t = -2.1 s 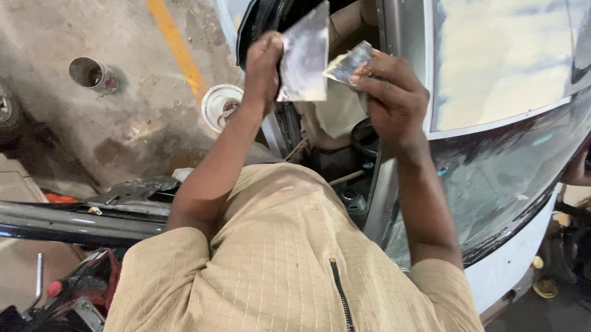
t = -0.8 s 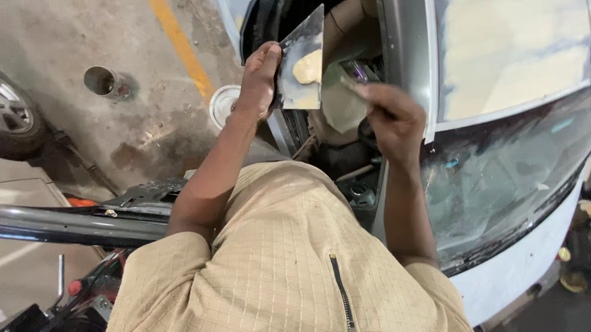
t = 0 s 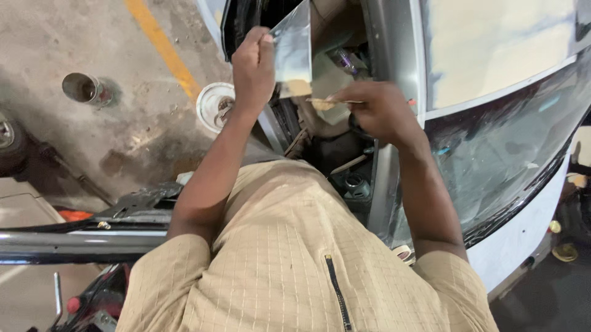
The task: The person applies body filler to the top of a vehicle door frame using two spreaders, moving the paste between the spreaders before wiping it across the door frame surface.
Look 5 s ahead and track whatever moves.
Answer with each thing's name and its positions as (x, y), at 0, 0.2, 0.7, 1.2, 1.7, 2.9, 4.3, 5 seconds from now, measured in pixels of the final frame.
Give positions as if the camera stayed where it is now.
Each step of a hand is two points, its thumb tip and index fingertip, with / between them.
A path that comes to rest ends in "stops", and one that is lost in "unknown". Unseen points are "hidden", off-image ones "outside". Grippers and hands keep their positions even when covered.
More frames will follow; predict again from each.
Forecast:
large metal spreader with filler: (293, 55) (305, 67) (314, 69) (310, 88) (299, 97) (316, 97) (298, 77) (299, 72)
small metal spreader: (332, 101) (325, 66) (363, 91) (416, 131) (418, 118) (362, 100) (318, 109) (349, 68)
left hand: (266, 37)/(275, 44) (282, 44)/(290, 56) (287, 41)/(288, 56) (294, 66)/(303, 69) (283, 75)/(290, 77) (297, 80)/(304, 79) (280, 62)/(282, 68) (279, 55)/(282, 55)
right hand: (351, 104)/(333, 96) (340, 79)/(331, 75) (366, 109)/(352, 102) (419, 147)/(430, 126) (426, 134)/(428, 115) (351, 116)/(346, 112) (331, 103)/(309, 103) (359, 83)/(340, 82)

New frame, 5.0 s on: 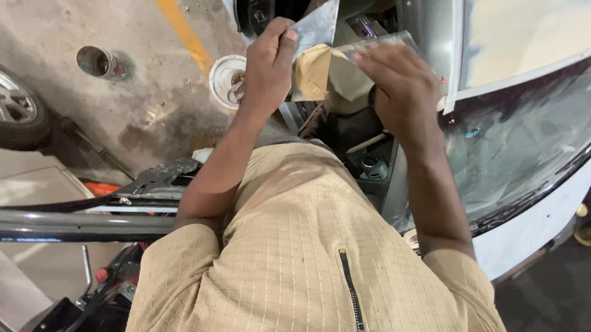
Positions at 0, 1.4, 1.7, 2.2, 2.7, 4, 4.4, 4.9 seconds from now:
large metal spreader with filler: (314, 53) (339, 40) (332, 47) (329, 44) (324, 26) (329, 42) (323, 55) (330, 49)
small metal spreader: (371, 48) (370, 50) (377, 41) (343, 38) (325, 77) (349, 55) (365, 50) (365, 28)
left hand: (292, 34)/(296, 34) (317, 26)/(327, 28) (306, 24)/(318, 24) (310, 30)/(319, 21) (304, 1)/outside (306, 25)/(315, 31) (302, 31)/(313, 33) (313, 32)/(318, 33)
right hand: (382, 66)/(360, 64) (371, 88)/(349, 85) (382, 71)/(364, 65) (370, 50)/(344, 40) (348, 85)/(328, 77) (358, 74)/(338, 61) (355, 77)/(338, 74) (377, 53)/(352, 39)

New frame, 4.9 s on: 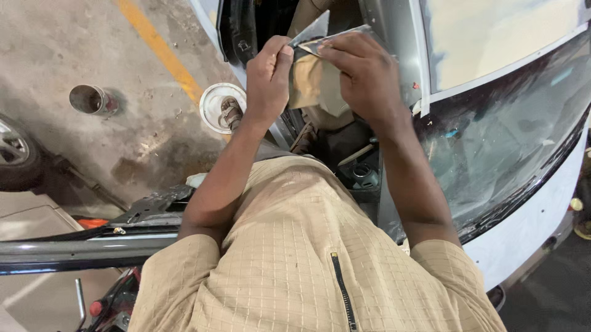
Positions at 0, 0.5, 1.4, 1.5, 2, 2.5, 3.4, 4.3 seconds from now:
large metal spreader with filler: (306, 63) (298, 40) (303, 58) (308, 56) (335, 56) (325, 39) (392, 98) (404, 109)
small metal spreader: (334, 41) (311, 77) (352, 50) (362, 53) (384, 61) (394, 67) (425, 108) (475, 128)
left hand: (289, 49)/(293, 49) (279, 28)/(285, 34) (281, 43)/(293, 43) (283, 36)/(297, 35) (316, 41)/(329, 39) (312, 15)/(329, 7) (391, 80)/(395, 74) (399, 91)/(400, 94)
right hand: (348, 62)/(324, 51) (323, 92)/(302, 87) (341, 74)/(336, 70) (351, 76)/(347, 70) (373, 94)/(376, 77) (390, 90)/(403, 62) (434, 113)/(438, 95) (474, 145)/(494, 124)

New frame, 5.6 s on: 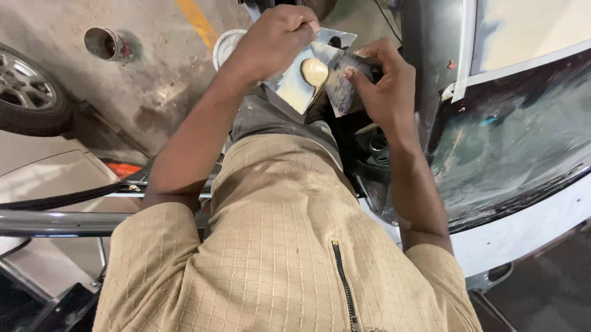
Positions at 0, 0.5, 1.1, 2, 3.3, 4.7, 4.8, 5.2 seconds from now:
large metal spreader with filler: (307, 69) (327, 51) (316, 50) (302, 54) (304, 21) (294, 17) (290, 14) (295, 15)
small metal spreader: (344, 81) (333, 110) (334, 87) (323, 64) (340, 95) (304, 60) (293, 73) (306, 43)
left hand: (317, 31)/(314, 36) (327, 19)/(326, 20) (295, 19)/(297, 35) (274, 24)/(274, 46) outside/(287, 9) (271, 0)/(276, 14) outside/(269, 6) outside
right hand: (348, 71)/(361, 58) (341, 108)/(351, 92) (349, 88)/(332, 89) (332, 92)/(312, 80) (359, 93)/(345, 86) (316, 69)/(296, 58) (314, 78)/(295, 69) (333, 64)/(316, 60)

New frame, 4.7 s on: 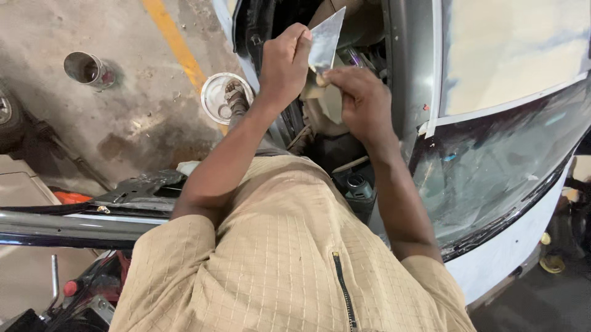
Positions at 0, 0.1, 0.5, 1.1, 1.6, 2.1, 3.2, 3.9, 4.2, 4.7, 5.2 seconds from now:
large metal spreader with filler: (323, 44) (318, 42) (315, 47) (311, 41) (325, 55) (325, 69) (316, 64) (314, 64) (307, 59) (331, 47) (322, 35)
small metal spreader: (331, 76) (318, 87) (337, 61) (362, 81) (350, 83) (363, 76) (334, 91) (339, 74) (356, 81) (334, 74) (326, 104)
left hand: (309, 29)/(307, 41) (301, 22)/(301, 35) (293, 21)/(300, 32) (289, 15)/(300, 23) (306, 28)/(315, 40) (304, 44)/(312, 51) (298, 41)/(300, 45) (295, 40)/(299, 52) (290, 31)/(293, 36) (322, 32)/(323, 34) (301, 14)/(306, 4)
right hand: (338, 84)/(325, 73) (333, 93)/(320, 83) (354, 80)/(346, 73) (374, 97)/(368, 88) (355, 104)/(364, 75) (355, 96)/(361, 84) (334, 97)/(326, 94) (343, 92)/(330, 87) (365, 91)/(352, 87) (342, 85)/(329, 68) (335, 110)/(329, 96)

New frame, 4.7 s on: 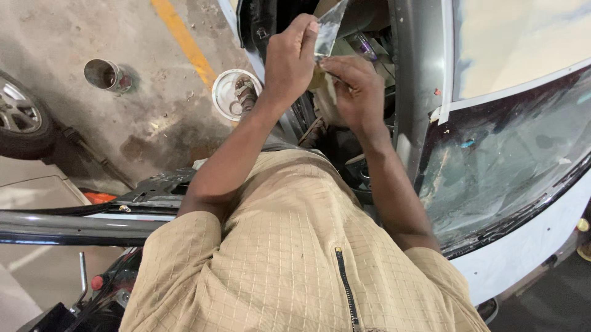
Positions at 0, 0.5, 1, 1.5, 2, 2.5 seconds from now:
large metal spreader with filler: (326, 39) (317, 27) (331, 39) (319, 27) outside outside
small metal spreader: (331, 66) (327, 98) (350, 52) (372, 44) (364, 81) (406, 85)
left hand: (315, 23)/(317, 25) (293, 7)/outside (305, 18)/(317, 23) (285, 3)/(298, 4) outside outside
right hand: (340, 77)/(324, 61) (336, 104)/(329, 89) (366, 75)/(348, 74) (388, 67)/(367, 56) (383, 97)/(369, 73) (417, 93)/(419, 71)

